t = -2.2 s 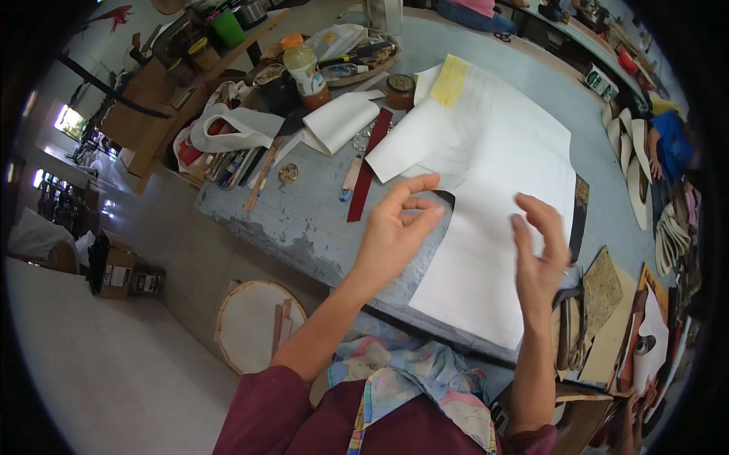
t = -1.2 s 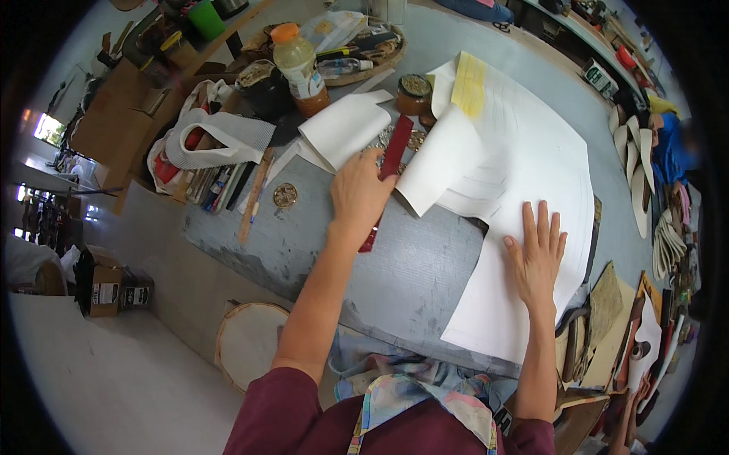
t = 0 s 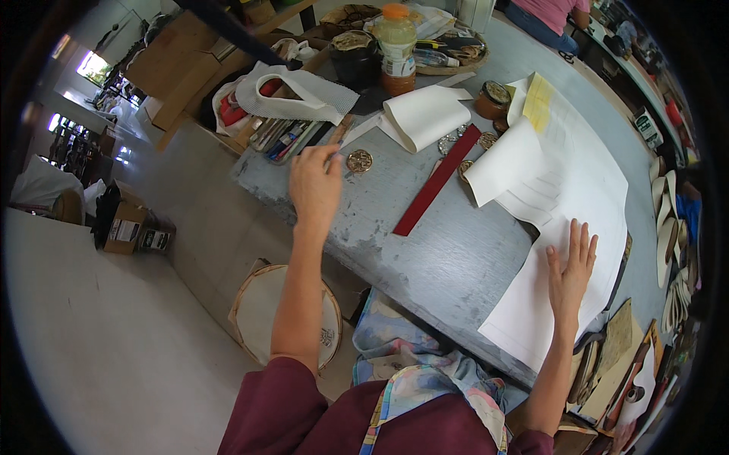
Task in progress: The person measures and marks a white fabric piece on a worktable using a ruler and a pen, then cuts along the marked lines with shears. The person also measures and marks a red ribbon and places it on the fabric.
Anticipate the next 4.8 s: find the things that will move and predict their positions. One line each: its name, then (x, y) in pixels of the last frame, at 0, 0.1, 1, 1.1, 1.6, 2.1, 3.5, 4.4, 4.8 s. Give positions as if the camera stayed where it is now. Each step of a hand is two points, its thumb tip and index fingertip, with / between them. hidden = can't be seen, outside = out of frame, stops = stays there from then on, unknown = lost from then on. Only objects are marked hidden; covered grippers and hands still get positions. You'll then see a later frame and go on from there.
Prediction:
pale pink strip template: (307, 321) (307, 321) (307, 321) (307, 321) (307, 321) (310, 308) (521, 347) (516, 346) (512, 347)
left hand: (338, 157)/(333, 145) (328, 155)/(323, 145) (329, 161)/(325, 154) (322, 163)/(321, 155) (296, 209)/(294, 196) (318, 325)/(310, 319) (464, 328)/(478, 312) (471, 328)/(503, 301) (468, 329)/(500, 301)
right hand: (552, 247)/(572, 219) (531, 244)/(546, 214) (403, 253)/(400, 224) (396, 257)/(396, 228) (407, 260)/(405, 233) (347, 312)/(325, 302) (559, 361)/(562, 348) (543, 364)/(545, 353) (537, 366)/(538, 356)

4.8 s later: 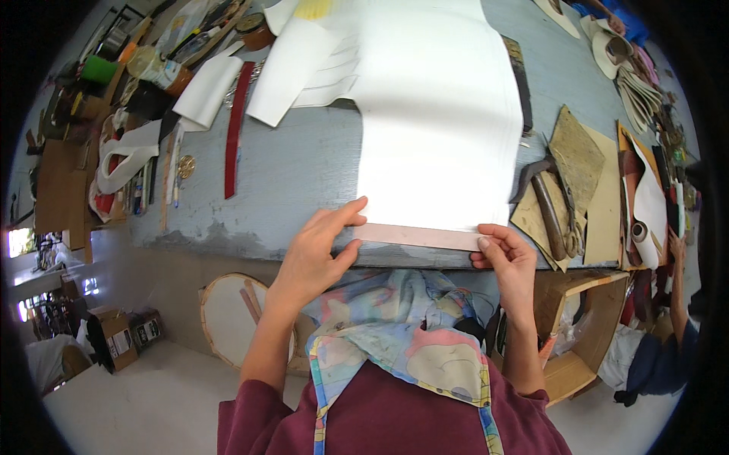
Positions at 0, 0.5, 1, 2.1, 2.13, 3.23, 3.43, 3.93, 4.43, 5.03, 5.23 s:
pale pink strip template: (417, 237) (420, 237) (416, 235) (419, 233) (418, 233) (408, 229) (403, 227) (400, 225) (408, 225) (396, 232) (388, 231)
pen with blue cap: (177, 185) (177, 185) (177, 185) (177, 185) (177, 185) (177, 185) (177, 185) (177, 185) (164, 174) (408, 208) (402, 214)
left hand: (355, 244)/(362, 197) (350, 242)/(354, 196) (349, 243)/(352, 196) (405, 275)/(428, 245) (411, 277)/(434, 246) (432, 268)/(445, 238) (433, 268)/(447, 237) (442, 255)/(443, 238) (443, 260)/(440, 243) (427, 272)/(434, 246) (422, 274)/(432, 249)
right hand: (484, 240)/(479, 227) (480, 254)/(481, 228) (481, 250)/(483, 228) (477, 249)/(480, 229) (477, 250)/(479, 230) (463, 226)/(456, 208) (389, 199)/(374, 184) (210, 163)/(199, 162) (190, 157)/(178, 152) (384, 213)/(382, 206) (383, 221)/(380, 215)

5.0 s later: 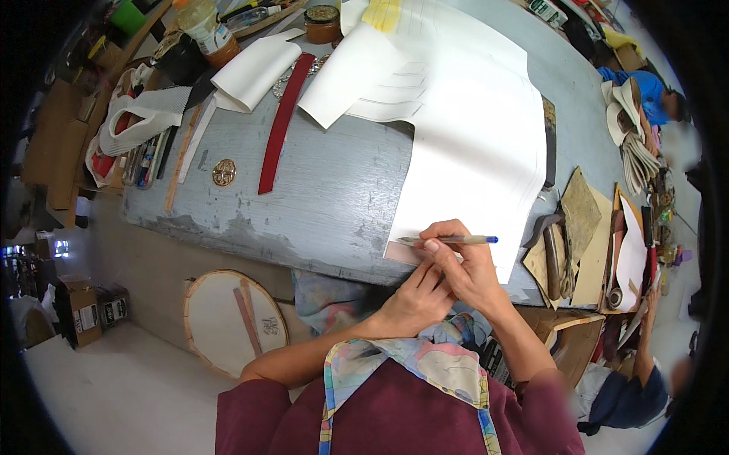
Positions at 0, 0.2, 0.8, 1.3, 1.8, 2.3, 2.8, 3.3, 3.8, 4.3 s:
pale pink strip template: (417, 257) (408, 254) (421, 239) (431, 244) (429, 258) (431, 259) (431, 260) (431, 260) (435, 256) (443, 263)
pen with blue cap: (450, 240) (438, 243) (451, 234) (490, 250) (510, 270) (522, 273) (522, 282) (517, 283) (530, 288) (498, 263)
left hand: (442, 298)/(453, 275) (435, 299)/(447, 277) (455, 289)/(458, 271) (456, 286)/(458, 269) (445, 289)/(467, 266) (443, 286)/(478, 266) (443, 286)/(481, 265) (442, 286)/(481, 265) (460, 290)/(473, 262) (166, 206)/(127, 170)
right hand: (427, 241)/(423, 234) (420, 248)/(415, 240) (434, 236)/(430, 234) (474, 249)/(470, 249) (495, 268)/(491, 266) (510, 271)/(505, 268) (507, 274)/(507, 270) (503, 279)/(502, 274) (518, 267)/(511, 259) (489, 257)/(486, 252)

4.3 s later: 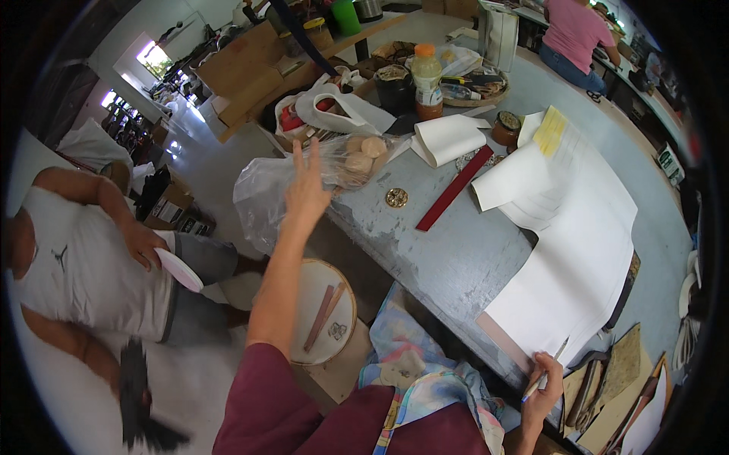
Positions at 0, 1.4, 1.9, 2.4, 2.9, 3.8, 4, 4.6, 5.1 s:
pale pink strip template: (507, 345) (507, 345) (503, 353) (506, 351) (495, 334) (507, 352) (511, 346) (517, 338) (518, 338)
pen with blue cap: (544, 371) (556, 373) (543, 390) (535, 401) (538, 386) (542, 396) (547, 392) (552, 383) (552, 384)
clear plastic bag of buns: (325, 173) (545, 36) (531, 92) stops
left hand: (332, 189)/(320, 142) (533, 47)/(531, 32) (519, 71)/(518, 55) (460, 314)/(475, 303) (452, 302)/(468, 294) (465, 321)/(480, 313) (470, 315)/(485, 306) (473, 302)/(490, 298) (474, 309)/(503, 288)
right hand: (540, 365)/(540, 359) (537, 375)/(540, 369) (535, 383)/(542, 374) (532, 388)/(545, 376) (529, 385)/(540, 378) (530, 390)/(543, 380) (535, 387)/(547, 377) (541, 377)/(551, 369) (542, 375)/(551, 368)

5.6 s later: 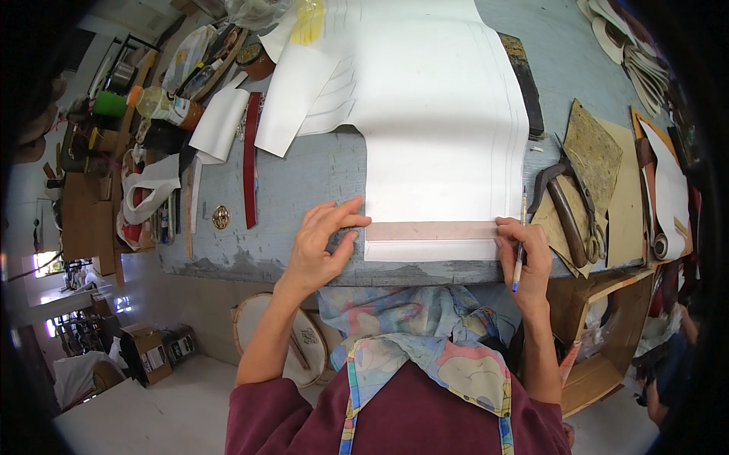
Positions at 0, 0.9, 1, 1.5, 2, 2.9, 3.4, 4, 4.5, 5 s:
pen with blue cap: (521, 241) (517, 241) (516, 240) (516, 241) (528, 249) (416, 226) (535, 233) (534, 235) (532, 238) (509, 237)
left hand: (356, 237)/(359, 198) (359, 244)/(366, 231) (358, 244)/(366, 233) (385, 260)/(405, 240) (446, 283)/(448, 239) (452, 279)/(440, 235) (449, 289)/(454, 238) (432, 266)/(477, 231) (434, 261)/(478, 230) (442, 266)/(459, 228)
right hand: (502, 239)/(504, 228) (499, 240)/(501, 228) (498, 240)/(501, 228) (498, 239)/(502, 228) (510, 231)/(509, 211) (396, 229)/(393, 225) (514, 228)/(510, 226) (516, 228)/(512, 226) (515, 231)/(511, 228) (497, 242)/(496, 229)

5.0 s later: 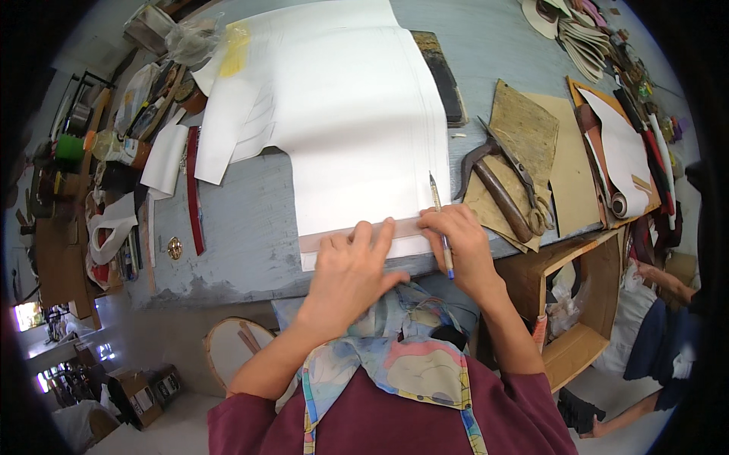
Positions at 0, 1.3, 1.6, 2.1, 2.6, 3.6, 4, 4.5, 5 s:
pale pink strip template: (364, 234) (255, 225) stops
pen with blue cap: (442, 225) (463, 229) (450, 215) (443, 223) (436, 230) (393, 256) (459, 219) stops
tan and pink strip template: (249, 346) (249, 346) (249, 346) (260, 344) (248, 338) (359, 297) (369, 245) (370, 235) (371, 233)
left hand: (380, 265)/(389, 226) (218, 269)/(214, 260) (201, 348)/(197, 342) (273, 353)/(264, 354) (259, 355)/(247, 348) (318, 337)/(316, 320) (296, 276)/(288, 252) (297, 255)/(297, 224) (303, 252)/(297, 221)
right hand: (431, 232)/(426, 220) (446, 220)/(440, 213) (438, 217)/(432, 211) (432, 224)/(423, 221) (427, 234)/(417, 231) (373, 276)/(374, 266) (430, 233)/(438, 211) (429, 228)/(437, 211) (428, 234)/(431, 214)

